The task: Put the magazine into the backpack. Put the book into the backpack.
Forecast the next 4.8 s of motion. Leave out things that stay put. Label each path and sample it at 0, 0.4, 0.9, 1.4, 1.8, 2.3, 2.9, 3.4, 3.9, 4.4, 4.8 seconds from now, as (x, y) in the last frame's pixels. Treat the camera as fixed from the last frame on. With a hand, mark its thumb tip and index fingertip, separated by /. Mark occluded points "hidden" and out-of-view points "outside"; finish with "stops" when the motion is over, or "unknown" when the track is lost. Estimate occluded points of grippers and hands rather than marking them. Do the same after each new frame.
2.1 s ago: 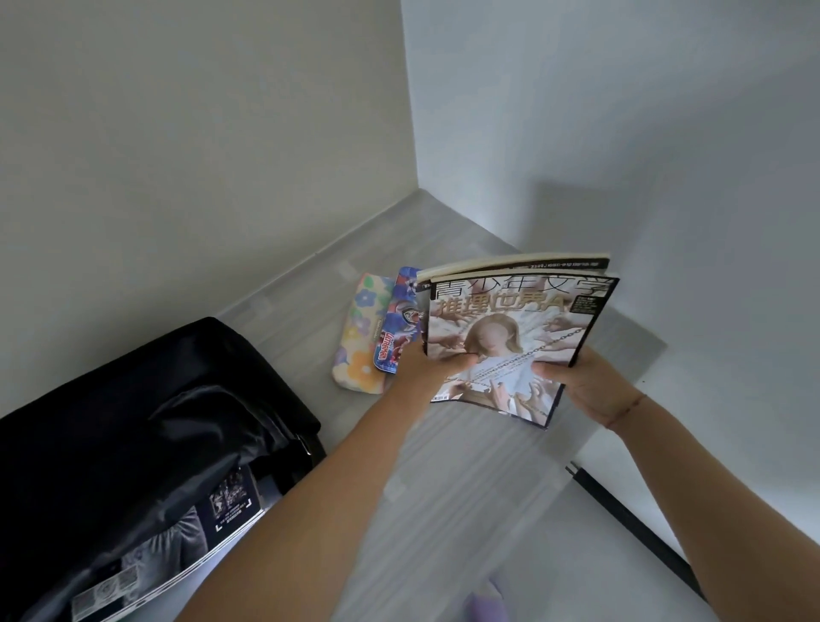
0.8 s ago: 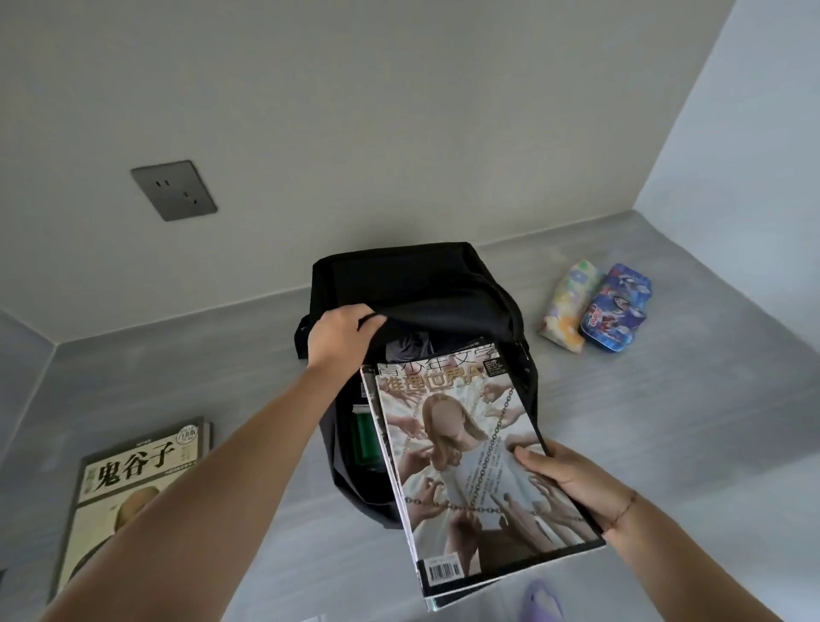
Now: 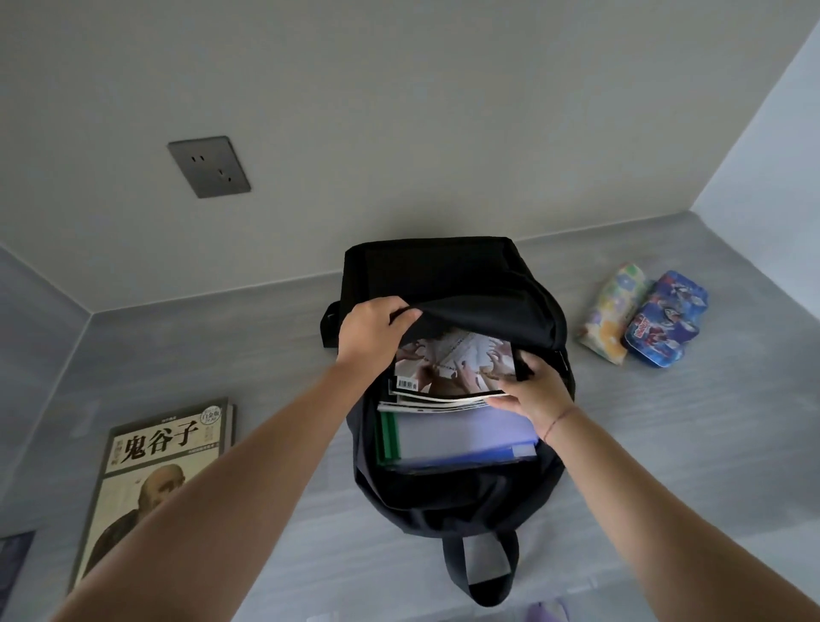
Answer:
cream book with a portrait cover: (151, 490) (151, 490) (151, 490) (143, 516) (192, 459) (474, 438) (493, 461) (451, 368) (463, 345) hidden hidden
black Nike backpack: (455, 378) (455, 379) (471, 362) (471, 362) (471, 362) (430, 348) (447, 354) (449, 379) stops
left hand: (415, 307)/(411, 320) (413, 322)/(408, 326) (178, 430)/(171, 423) (111, 509)/(103, 532) (146, 442)/(175, 465) (373, 322)/(378, 314) (451, 292)/(449, 290) (442, 302)/(449, 300) (447, 315)/(451, 315) (399, 297)/(398, 300) (406, 471)/(414, 457)
right hand: (492, 380)/(505, 352) (481, 356)/(496, 348) (256, 480)/(265, 463) (195, 495)/(199, 500) (234, 457)/(247, 431) (529, 463)/(521, 427) (536, 467)/(524, 442) (497, 383)/(495, 376) (501, 370)/(495, 370) (549, 293)/(539, 308) (559, 433)/(522, 436)

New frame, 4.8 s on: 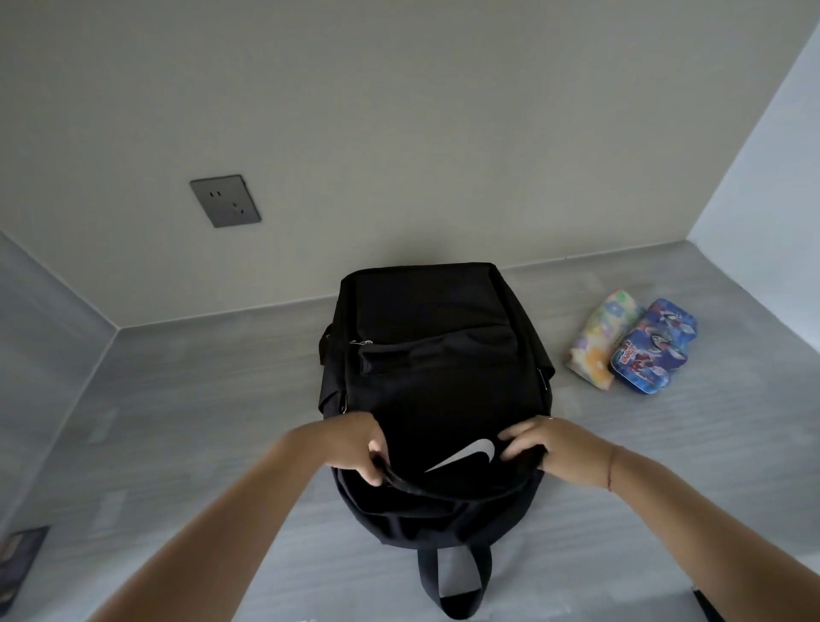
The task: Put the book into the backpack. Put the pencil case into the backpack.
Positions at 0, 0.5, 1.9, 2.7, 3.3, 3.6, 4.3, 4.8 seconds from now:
blue cartoon pencil tin: (655, 346) (655, 346) (660, 341) (648, 332) (460, 392) (450, 396) (426, 339) hidden
black Nike backpack: (438, 400) (434, 383) (434, 383) (434, 383) (434, 402) stops
left hand: (381, 484)/(392, 471) (421, 367)/(425, 359) (630, 351)/(616, 347) (607, 318)/(612, 316) (413, 340)/(410, 332) (406, 303)/(404, 307) (376, 320)/(380, 316) (376, 325)/(375, 337)
right hand: (532, 454)/(497, 456) (524, 415)/(503, 411) (665, 345)/(672, 360) (662, 333)/(647, 330) (473, 381)/(461, 387) (460, 385)/(453, 391) (441, 326)/(448, 337) (473, 283)/(441, 298)

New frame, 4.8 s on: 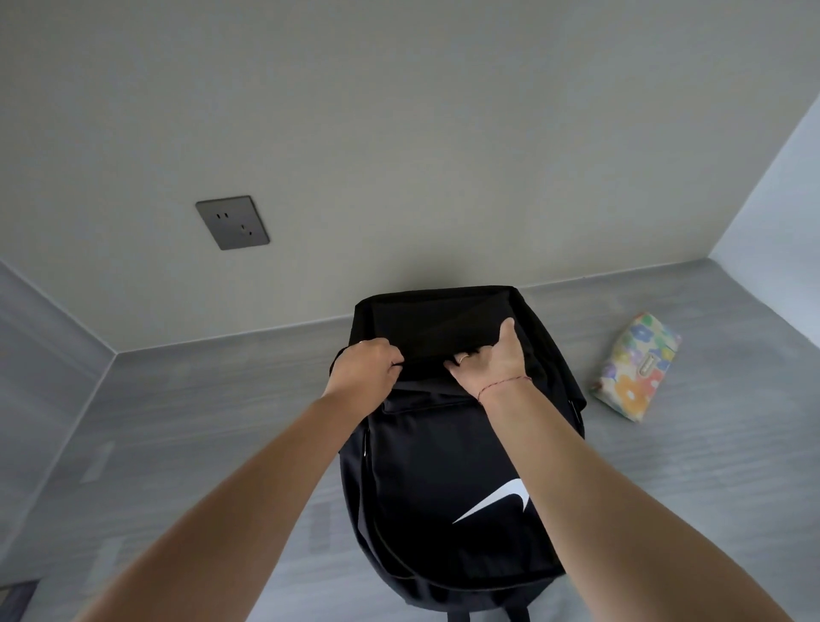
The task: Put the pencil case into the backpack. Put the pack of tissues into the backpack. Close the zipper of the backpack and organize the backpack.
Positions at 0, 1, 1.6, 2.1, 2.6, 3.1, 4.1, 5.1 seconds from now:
pastel floral tissue pack: (638, 367) (643, 359) (645, 354) (490, 451) (454, 370) (447, 363) (437, 361) hidden
black Nike backpack: (456, 442) (454, 411) (454, 411) (457, 447) stops
left hand: (396, 358)/(395, 370) (625, 374)/(595, 364) (590, 337)/(590, 335) (427, 329)/(426, 323) (424, 336)/(426, 334) (393, 348)/(390, 352) (388, 350)/(384, 358) (389, 379)/(390, 366)
right hand: (501, 313)/(464, 326) (657, 366)/(647, 366) (645, 335)/(627, 325) (481, 422)/(467, 420) (473, 346)/(482, 359) (421, 372)/(424, 381) (416, 402)/(400, 359) (393, 363)/(394, 361)

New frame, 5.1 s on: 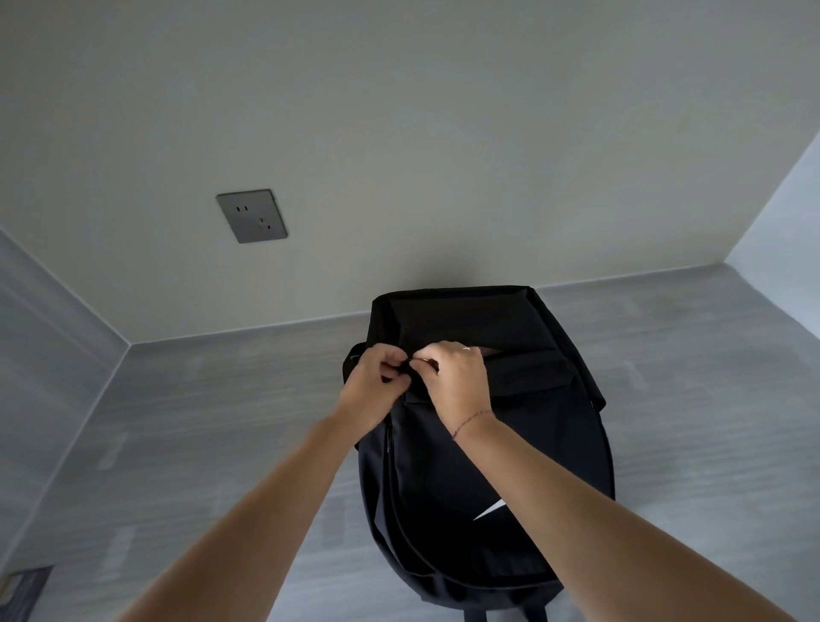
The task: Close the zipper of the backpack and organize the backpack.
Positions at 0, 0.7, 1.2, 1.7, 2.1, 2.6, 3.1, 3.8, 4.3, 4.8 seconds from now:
left hand: (407, 374)/(409, 361) (454, 373)/(439, 345) (495, 358)/(488, 356) (347, 411)/(350, 418) (386, 439)/(393, 456) (374, 447)/(381, 447) (377, 443)/(376, 458) (379, 488)/(370, 497) (436, 574)/(440, 541) (431, 554)/(440, 545)
right hand: (413, 358)/(413, 357) (565, 336)/(564, 345) (574, 344)/(574, 353) (407, 430)/(409, 432) (394, 449)/(386, 450) (369, 437)/(385, 457) (388, 499)/(390, 537) (539, 566)/(555, 611) (432, 579)/(440, 581) (441, 571)/(446, 574)

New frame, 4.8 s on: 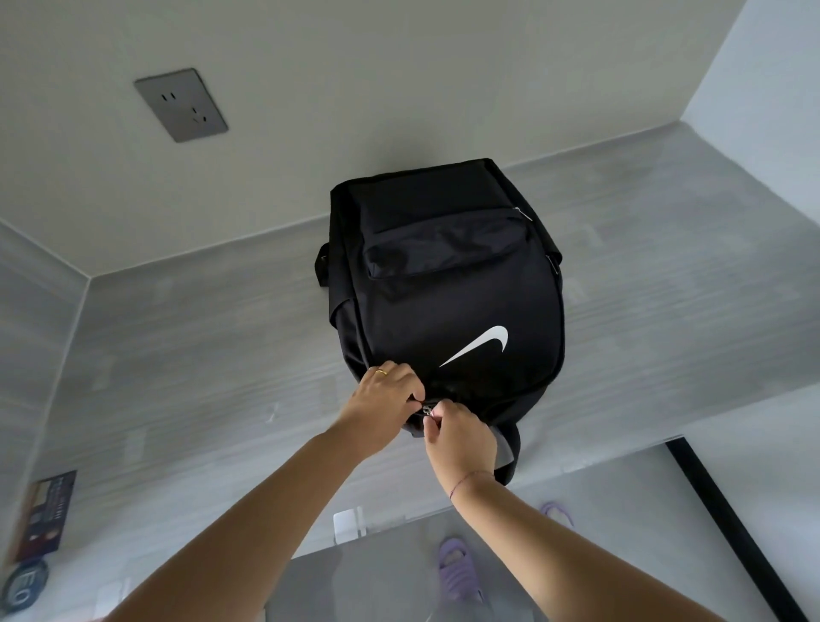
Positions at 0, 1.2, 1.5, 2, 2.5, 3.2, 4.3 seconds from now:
black Nike backpack: (446, 295) (454, 292) (458, 293) (450, 293) (455, 287) (462, 282) (463, 280)
left hand: (417, 396)/(424, 389) (418, 403)/(423, 402) (427, 410)/(430, 403) (437, 403)/(432, 415) (520, 399)/(500, 387) (584, 340)/(550, 324) (561, 327)/(547, 334)
right hand: (427, 409)/(432, 413) (456, 416)/(460, 427) (460, 419)/(467, 437) (514, 394)/(521, 409) (531, 401)/(540, 418) (586, 322)/(595, 336) (549, 254)/(557, 258)

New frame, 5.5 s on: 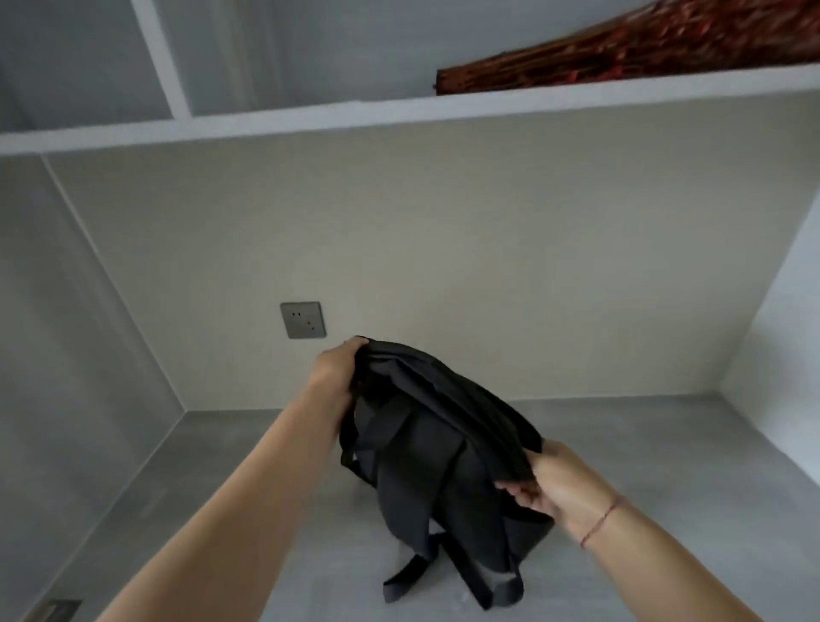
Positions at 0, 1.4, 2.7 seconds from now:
black Nike backpack: (442, 455) (482, 439) (442, 385)
left hand: (371, 342)/(375, 351) (469, 482)/(417, 448) (388, 379)/(382, 375)
right hand: (508, 452)/(502, 465) (492, 359)/(490, 365) (479, 369)/(491, 366)

